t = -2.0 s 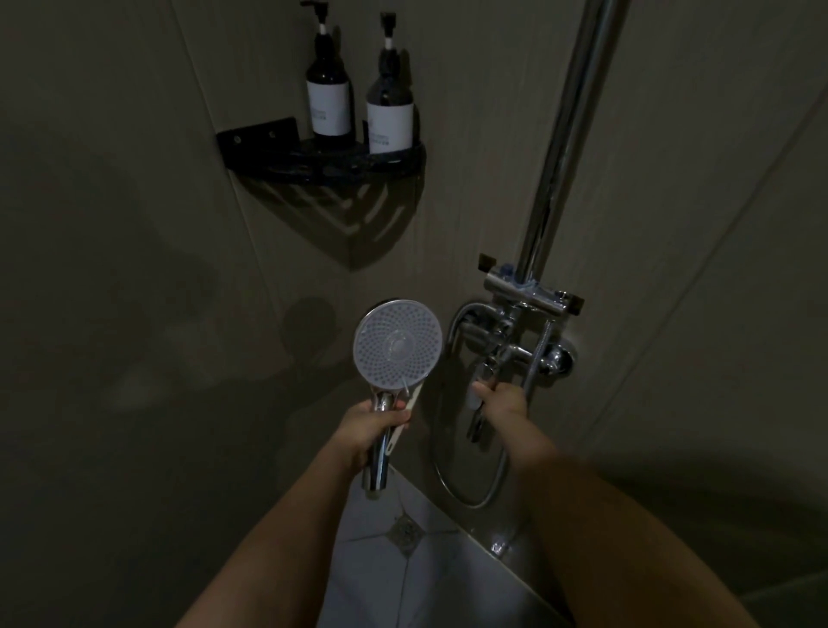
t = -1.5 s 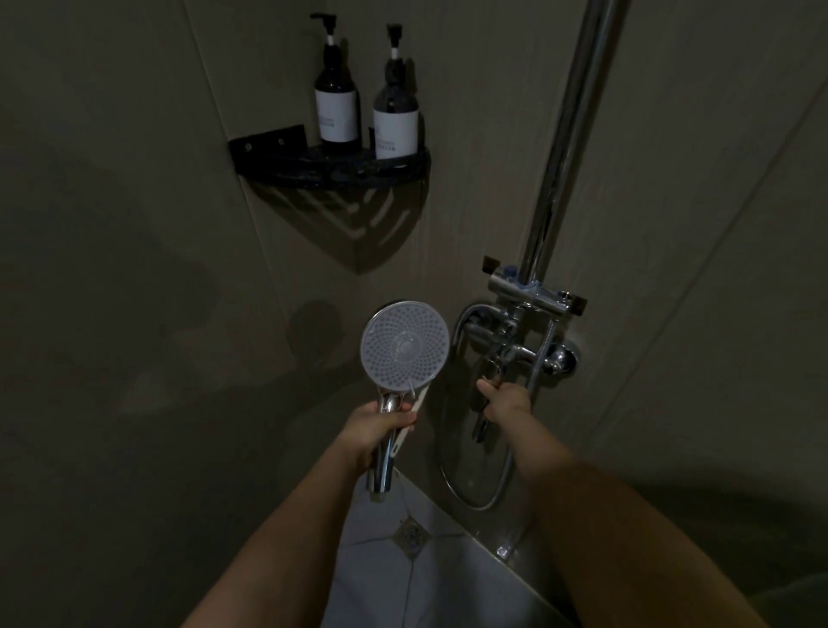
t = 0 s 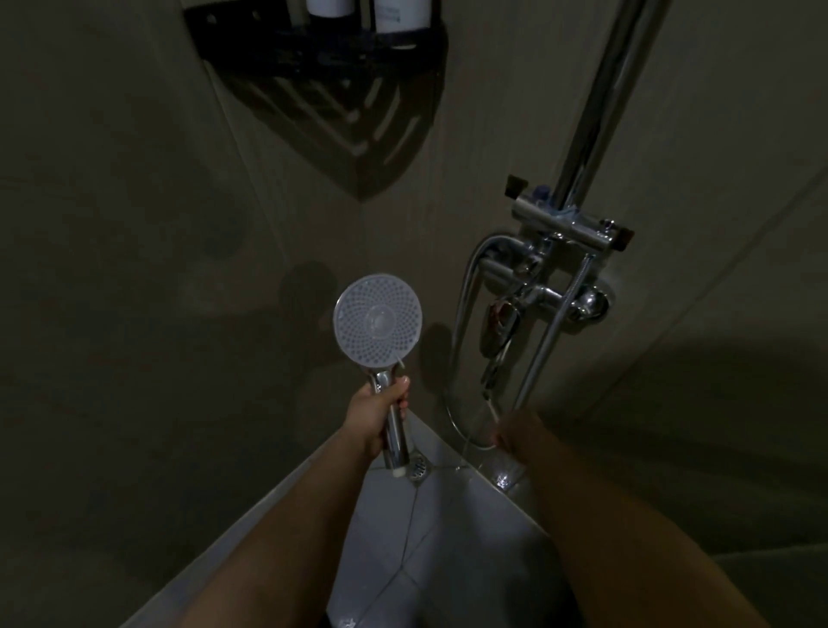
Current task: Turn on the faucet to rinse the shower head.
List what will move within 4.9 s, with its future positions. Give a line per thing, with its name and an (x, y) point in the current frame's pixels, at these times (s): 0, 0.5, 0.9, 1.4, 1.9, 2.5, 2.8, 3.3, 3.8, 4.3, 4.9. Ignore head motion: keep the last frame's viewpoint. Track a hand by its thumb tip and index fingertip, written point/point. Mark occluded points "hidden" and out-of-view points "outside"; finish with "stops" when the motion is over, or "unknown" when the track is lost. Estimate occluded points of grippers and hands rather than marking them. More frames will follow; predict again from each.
chrome handheld shower head: (379, 343) (384, 336) (364, 324) (353, 304) (386, 279) (348, 266) (350, 272) (332, 265) (335, 267) (362, 253) (372, 237)
white toothbrush: (497, 420) (493, 420) (458, 345) (446, 262) (395, 256) (380, 185) (371, 189) (343, 228) (371, 182) (359, 196) (395, 214)
left hand: (409, 383)/(402, 382) (411, 375)/(406, 372) (394, 365)/(388, 363) (384, 343)/(369, 363) (404, 336)/(392, 354) (363, 331)/(347, 345) (364, 338)/(348, 354) (345, 329)/(333, 347) (345, 332)/(336, 348) (374, 322)/(357, 333) (383, 304)/(370, 317)
right hand: (499, 427)/(500, 432) (488, 427)/(493, 430) (458, 349)/(456, 350) (449, 273)/(439, 293) (408, 254)/(411, 253) (388, 192)/(397, 214) (384, 201)/(389, 221) (357, 224)/(367, 237) (365, 207)/(381, 225) (367, 205)/(373, 217) (408, 215)/(412, 234)

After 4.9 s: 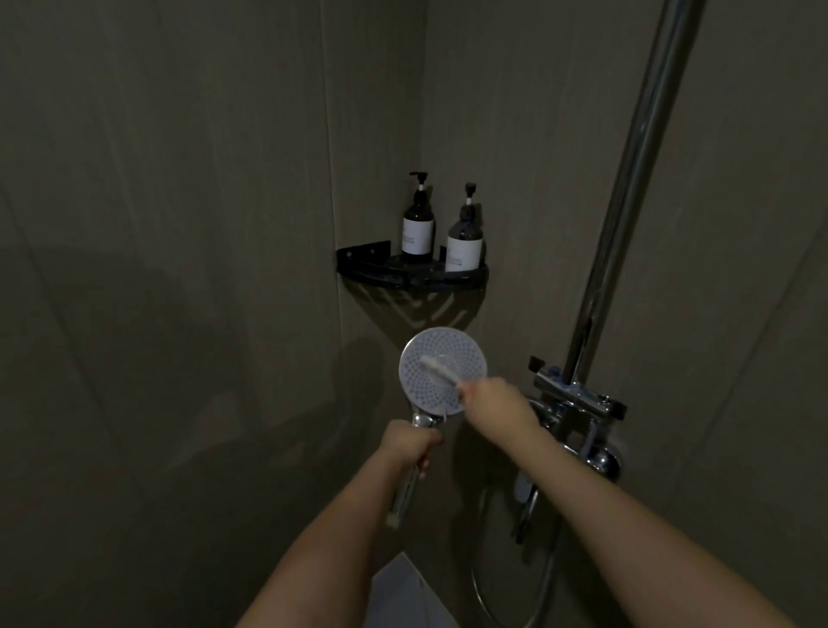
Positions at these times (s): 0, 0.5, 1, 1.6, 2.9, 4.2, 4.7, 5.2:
chrome handheld shower head: (436, 391) (440, 384) (436, 388) (436, 387) (417, 387) (406, 386) stops
white toothbrush: (454, 378) (452, 399) (452, 401) (503, 353) (448, 360) (449, 379) (494, 377) (472, 378)
left hand: (438, 441)/(430, 449) (443, 436)/(434, 445) (438, 439)/(431, 447) (436, 434)/(429, 444) (417, 435)/(408, 447) (404, 437)/(397, 445) (399, 442)/(391, 450) (399, 440)/(391, 451)
right hand: (463, 380)/(463, 392) (468, 392)/(470, 405) (467, 393)/(473, 407) (503, 365)/(498, 367) (464, 370)/(457, 373) (462, 382)/(467, 397) (497, 386)/(497, 395) (470, 387)/(476, 406)

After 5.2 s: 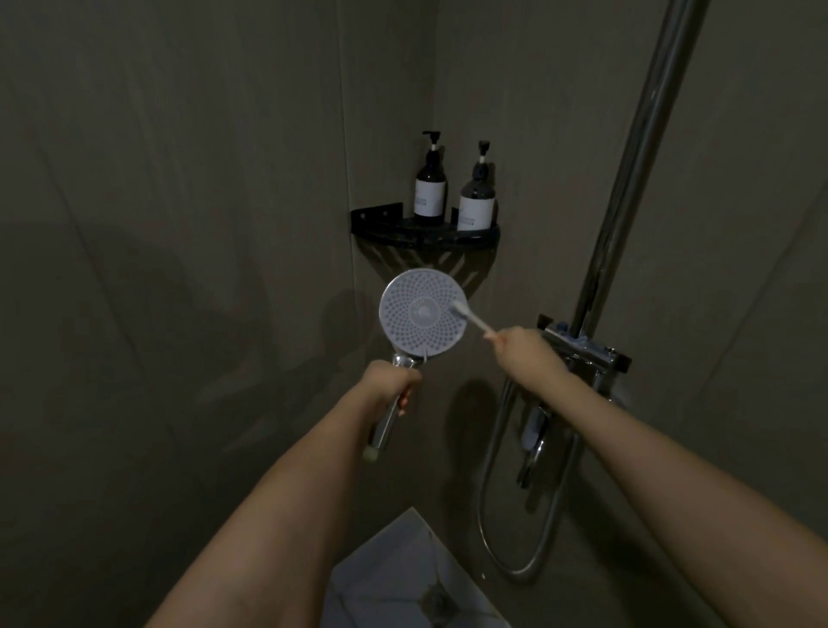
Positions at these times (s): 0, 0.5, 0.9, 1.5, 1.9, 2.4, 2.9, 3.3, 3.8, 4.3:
chrome handheld shower head: (418, 334) (421, 331) (413, 323) (419, 326) (430, 334) (434, 331) (440, 335) (437, 334) stops
white toothbrush: (485, 328) (459, 339) (499, 336) (503, 344) (470, 350) (461, 347) (480, 308) (474, 320) (485, 317) (447, 332)
left hand: (415, 385)/(409, 392) (420, 380)/(414, 388) (420, 373)/(414, 378) (424, 376)/(419, 382) (429, 381)/(422, 390) (432, 381)/(425, 389) (435, 382)/(429, 392) (436, 382)/(430, 388) (428, 381)/(421, 388) (426, 381)/(418, 390)
right hand: (483, 336)/(488, 355) (463, 340)/(466, 360) (501, 339)/(503, 361) (508, 339)/(515, 365) (477, 348)/(492, 373) (470, 337)/(480, 359) (475, 322)/(482, 347) (481, 332)/(484, 351) (485, 329)/(495, 355) (463, 320)/(471, 338)

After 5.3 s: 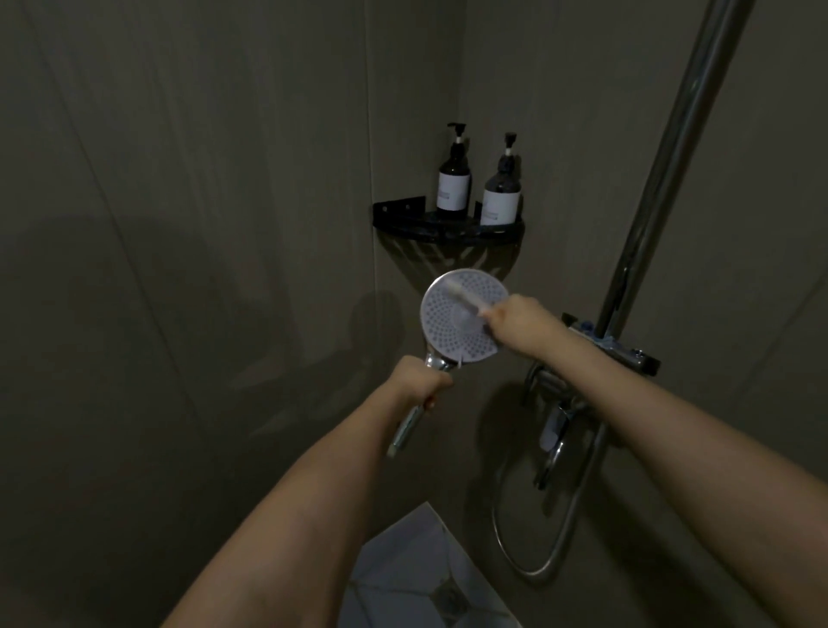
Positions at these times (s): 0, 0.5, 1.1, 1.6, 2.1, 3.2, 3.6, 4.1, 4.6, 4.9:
chrome handheld shower head: (457, 335) (455, 325) (441, 280) (432, 272) (450, 273) (388, 273) (394, 281) (396, 290) (395, 289) (386, 290)
white toothbrush: (477, 304) (490, 316) (462, 384) (454, 332) (457, 315) (447, 390) (458, 389) (457, 372) (443, 413) (435, 407)
left hand: (445, 383)/(436, 393) (456, 369)/(445, 376) (410, 287)/(450, 326) (392, 285)/(448, 312) (397, 283)/(455, 314) (417, 293)/(410, 325) (417, 302)/(412, 335) (411, 303)/(417, 339) (393, 295)/(412, 336) (390, 297)/(410, 336)
right hand: (478, 308)/(481, 337) (491, 318)/(508, 350) (466, 371)/(491, 396) (455, 327)/(480, 356) (459, 311)/(488, 341) (450, 380)/(477, 395) (459, 376)/(482, 371) (462, 361)/(492, 380) (445, 397)/(474, 407) (439, 398)/(469, 418)

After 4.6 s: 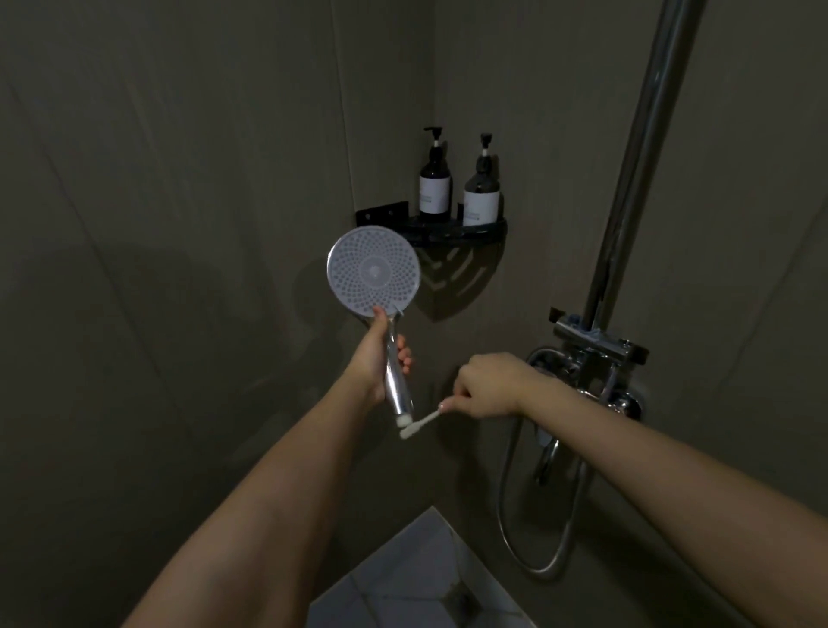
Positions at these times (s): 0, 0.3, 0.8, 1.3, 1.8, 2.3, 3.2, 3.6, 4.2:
chrome handheld shower head: (378, 295) (369, 297) (363, 293) (373, 292) (395, 296) (386, 291) (390, 273) (384, 201) (356, 140)
white toothbrush: (433, 416) (424, 410) (471, 368) (443, 309) (444, 339) (472, 384) (492, 341) (469, 267) (432, 196)
left hand: (377, 301)/(398, 341) (374, 304)/(396, 341) (369, 300)/(390, 340) (370, 300)/(396, 343) (378, 301)/(417, 337) (368, 297)/(401, 343) (378, 280)/(414, 314) (401, 220)/(409, 247) (384, 161)/(380, 183)
right hand: (434, 400)/(464, 407) (428, 401)/(460, 419) (467, 361)/(492, 360) (446, 302)/(471, 326) (440, 339)/(464, 361) (466, 379)/(494, 392) (490, 335)/(514, 358) (483, 275)/(470, 278) (437, 198)/(438, 199)

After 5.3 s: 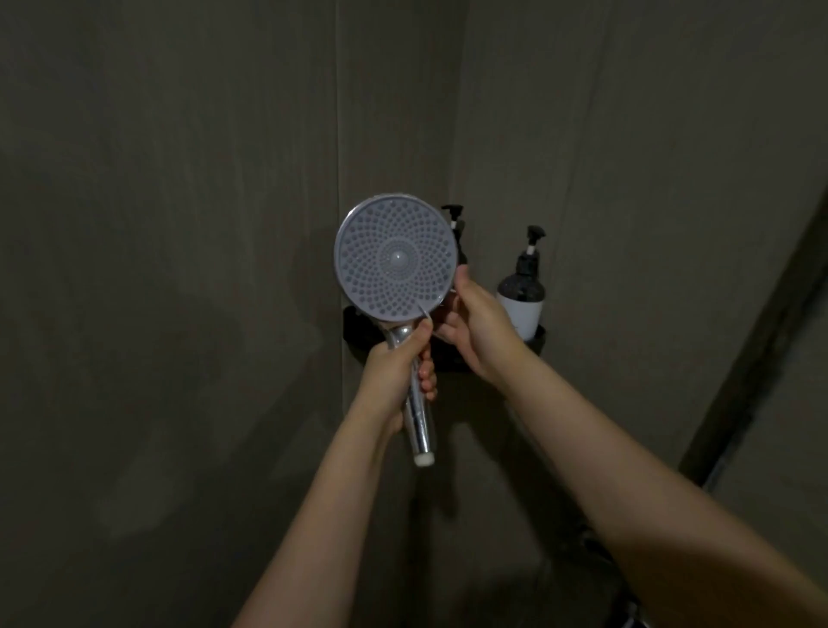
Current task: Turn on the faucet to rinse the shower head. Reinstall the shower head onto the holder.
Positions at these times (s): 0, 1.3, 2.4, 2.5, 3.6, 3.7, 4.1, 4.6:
chrome handheld shower head: (399, 289) (564, 617) outside outside outside outside outside outside
left hand: (432, 321)/(428, 353) outside unknown
right hand: (450, 270)/(423, 271) (595, 627)/(592, 620) outside outside outside outside outside outside/(603, 622)

